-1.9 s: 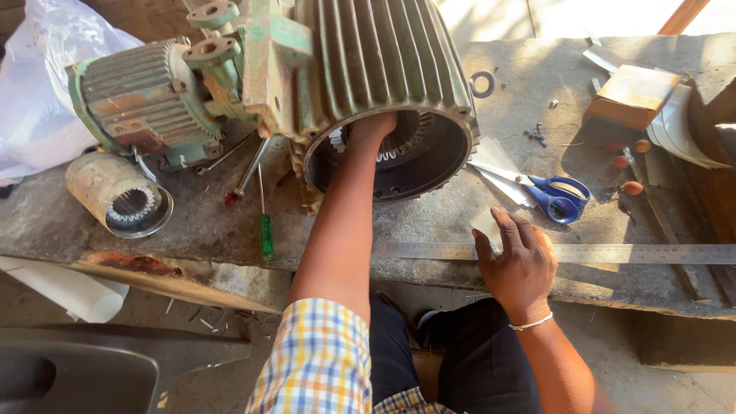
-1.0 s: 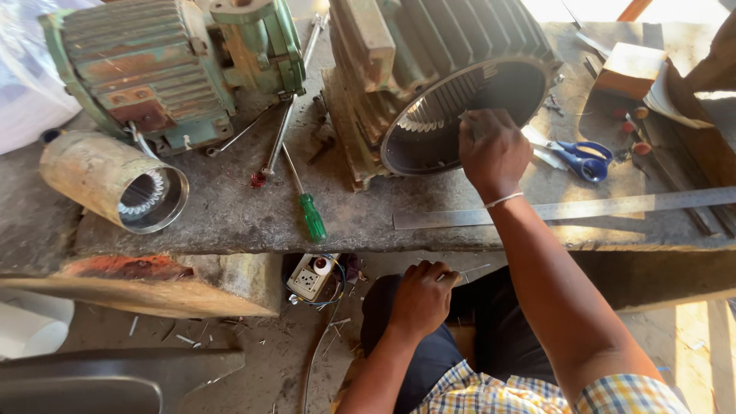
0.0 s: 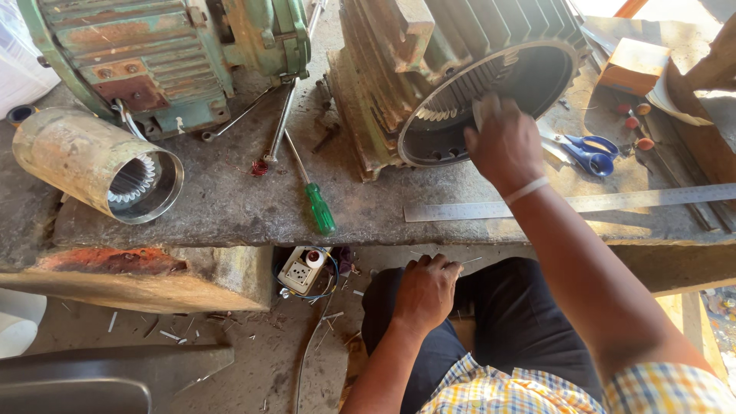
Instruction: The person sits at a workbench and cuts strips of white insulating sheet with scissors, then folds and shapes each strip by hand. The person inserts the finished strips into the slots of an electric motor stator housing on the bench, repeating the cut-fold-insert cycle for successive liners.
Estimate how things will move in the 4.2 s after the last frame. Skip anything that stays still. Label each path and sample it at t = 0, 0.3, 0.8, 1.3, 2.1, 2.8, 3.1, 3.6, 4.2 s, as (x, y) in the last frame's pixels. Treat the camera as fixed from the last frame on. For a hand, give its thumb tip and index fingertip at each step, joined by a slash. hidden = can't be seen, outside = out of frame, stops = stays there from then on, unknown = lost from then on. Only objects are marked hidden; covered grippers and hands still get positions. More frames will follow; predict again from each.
left hand: (456, 275)/(458, 267) (457, 276)/(458, 271) (458, 279)/(458, 273) (458, 281)/(459, 275) (455, 283)/(456, 275) (521, 141)/(523, 131) (484, 40)/(486, 18) outside outside
right hand: (471, 129)/(488, 120) (473, 111)/(481, 120) (472, 109)/(481, 118) (478, 109)/(485, 114) (484, 98)/(492, 101) (553, 180)/(562, 165) (573, 173)/(585, 152) (566, 172)/(572, 155) (568, 174)/(572, 158)

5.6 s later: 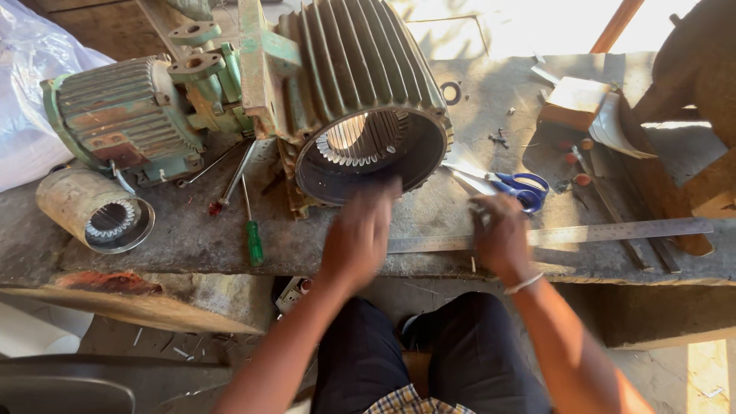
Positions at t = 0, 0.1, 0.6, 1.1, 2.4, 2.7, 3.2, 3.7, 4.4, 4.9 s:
blue-handled scissors: (508, 185) (508, 185) (508, 185) (508, 185) (434, 390) (429, 384) (427, 382) (429, 382) stops
white insulating strip: hidden hidden (465, 175) (379, 297) (350, 288) (359, 294) (360, 294) (360, 301) (382, 315) (383, 315)
left hand: (385, 205)/(393, 186) (385, 270)/(394, 250) (385, 334)/(392, 318) (391, 346)/(393, 321) (373, 323)/(363, 290) (380, 329)/(371, 296) (383, 331)/(374, 298) (377, 325)/(365, 290) (395, 338)/(384, 300) (395, 338)/(386, 302)
right hand: (471, 205)/(470, 205) (478, 197)/(483, 190) (490, 176)/(482, 171) (400, 364)/(400, 351) outside/(428, 400) outside/(420, 400) outside/(421, 404) outside/(427, 407) (432, 413)/(424, 396) (434, 409)/(430, 401)

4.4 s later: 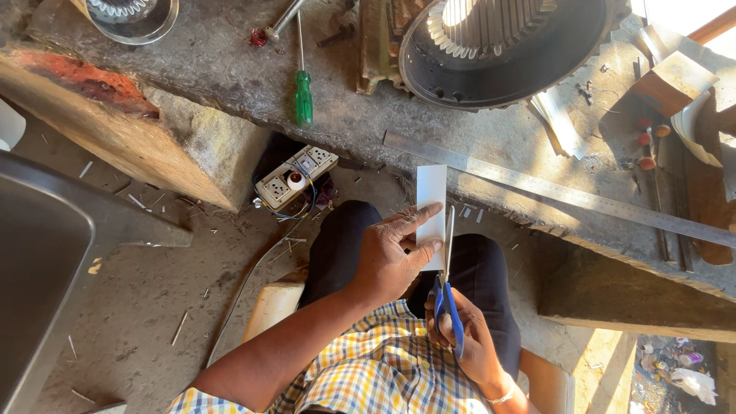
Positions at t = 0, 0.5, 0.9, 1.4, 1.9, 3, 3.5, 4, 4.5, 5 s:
blue-handled scissors: (445, 290) (445, 290) (448, 290) (450, 292) (457, 294) (610, 201) (577, 147) stops
white insulating strip: (431, 217) (432, 218) (434, 235) (437, 236) (445, 248) hidden hidden (405, 298) (414, 313) (416, 311)
right hand: (442, 317)/(427, 303) (439, 315)/(428, 309) (444, 317)/(427, 304) (446, 312)/(431, 306) (453, 309)/(434, 293) (610, 218)/(616, 212) (593, 162)/(598, 139) (435, 284)/(436, 268) stops

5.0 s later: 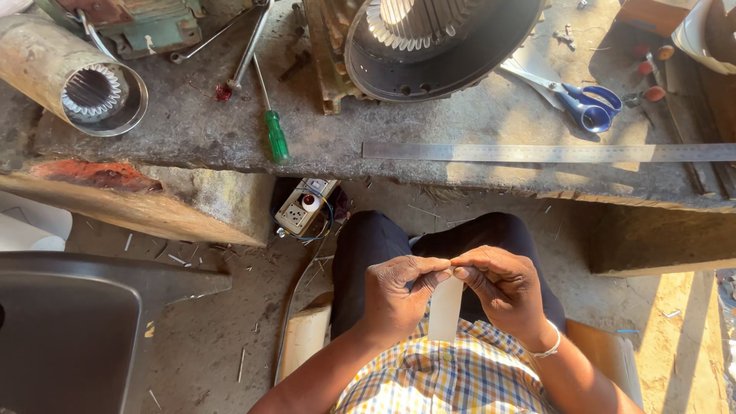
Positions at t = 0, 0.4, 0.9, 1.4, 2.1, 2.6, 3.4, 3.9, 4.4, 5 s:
white insulating strip: (445, 307) (446, 302) (437, 300) (435, 303) (437, 295) (438, 292) (428, 257) (430, 302) (433, 307) (447, 315)
left hand: (448, 273)/(447, 262) (447, 273)/(445, 260) (444, 274)/(444, 271) (440, 273)/(443, 272) (439, 282)/(437, 279) (436, 282)/(435, 280) (393, 250)/(390, 247) (427, 270)/(428, 252) (429, 271)/(427, 263) (443, 271)/(441, 259)
right hand: (459, 273)/(455, 264) (456, 271)/(457, 263) (462, 273)/(456, 276) (461, 269)/(453, 270) (456, 270)/(445, 268) (457, 267)/(447, 266) (442, 266)/(440, 251) (431, 284)/(436, 254) (446, 274)/(444, 265) (453, 275)/(449, 267)

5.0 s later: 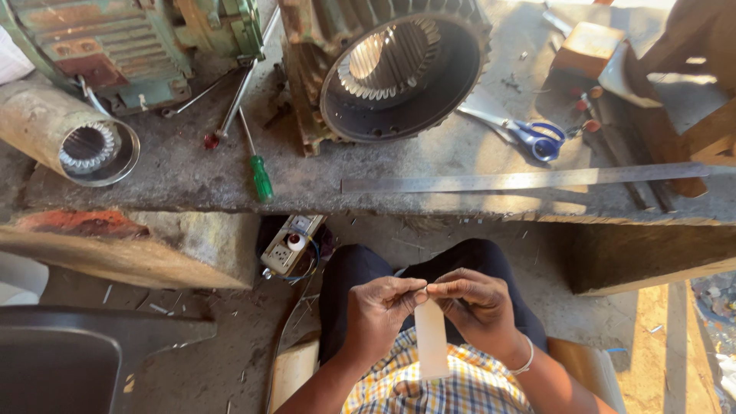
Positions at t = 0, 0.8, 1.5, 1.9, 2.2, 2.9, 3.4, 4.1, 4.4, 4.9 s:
long steel ruler: (520, 181) (520, 181) (520, 181) (520, 181) (520, 181) (520, 181) (529, 178) (534, 165) (529, 164) (513, 153)
white insulating strip: (431, 337) (433, 337) (420, 314) (418, 317) (420, 322) (406, 294) (334, 245) (325, 177) (335, 177) (332, 176)
left hand: (424, 294)/(422, 282) (427, 300)/(426, 291) (424, 295)/(423, 289) (427, 302)/(426, 299) (428, 302)/(428, 299) (404, 281)/(402, 278) (342, 256)/(346, 252) (371, 205)/(372, 199) (383, 216)/(376, 189) (362, 208)/(372, 183)
right hand: (434, 297)/(428, 289) (440, 300)/(436, 294) (438, 298)/(434, 294) (439, 295)/(436, 294) (443, 301)/(438, 300) (413, 302)/(417, 297) (368, 191)/(362, 160) (394, 167)/(380, 152) (392, 178)/(372, 160) (378, 171)/(368, 157)

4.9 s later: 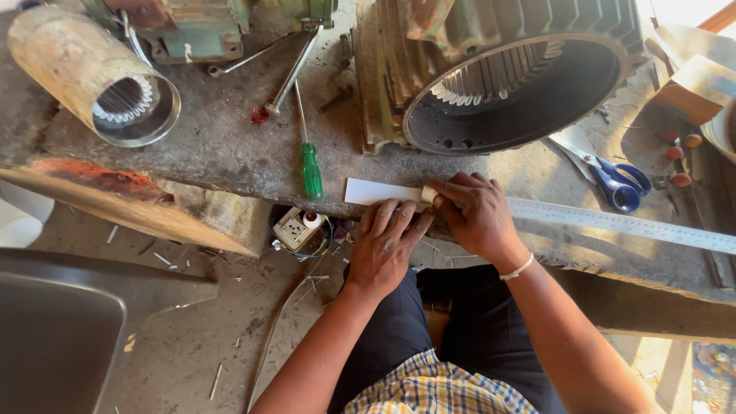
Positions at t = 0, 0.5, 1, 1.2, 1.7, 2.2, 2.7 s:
long steel ruler: (604, 222) (606, 221) (624, 237) (629, 233) (616, 233) (611, 211) (673, 237)
white insulating strip: (384, 193) (387, 197) (406, 196) (406, 203) (390, 200) (391, 197) (366, 202)
left hand: (410, 235)/(428, 212) (417, 234)/(417, 205) (421, 236)/(423, 226) (387, 225)/(399, 219) (441, 249)/(438, 213) (428, 235)/(434, 209) (403, 238)/(403, 221)
right hand: (438, 200)/(429, 182) (438, 201)/(427, 180) (454, 202)/(443, 186) (465, 189)/(457, 178) (453, 210)/(439, 191) (441, 184)/(434, 166) (423, 244)/(429, 223)

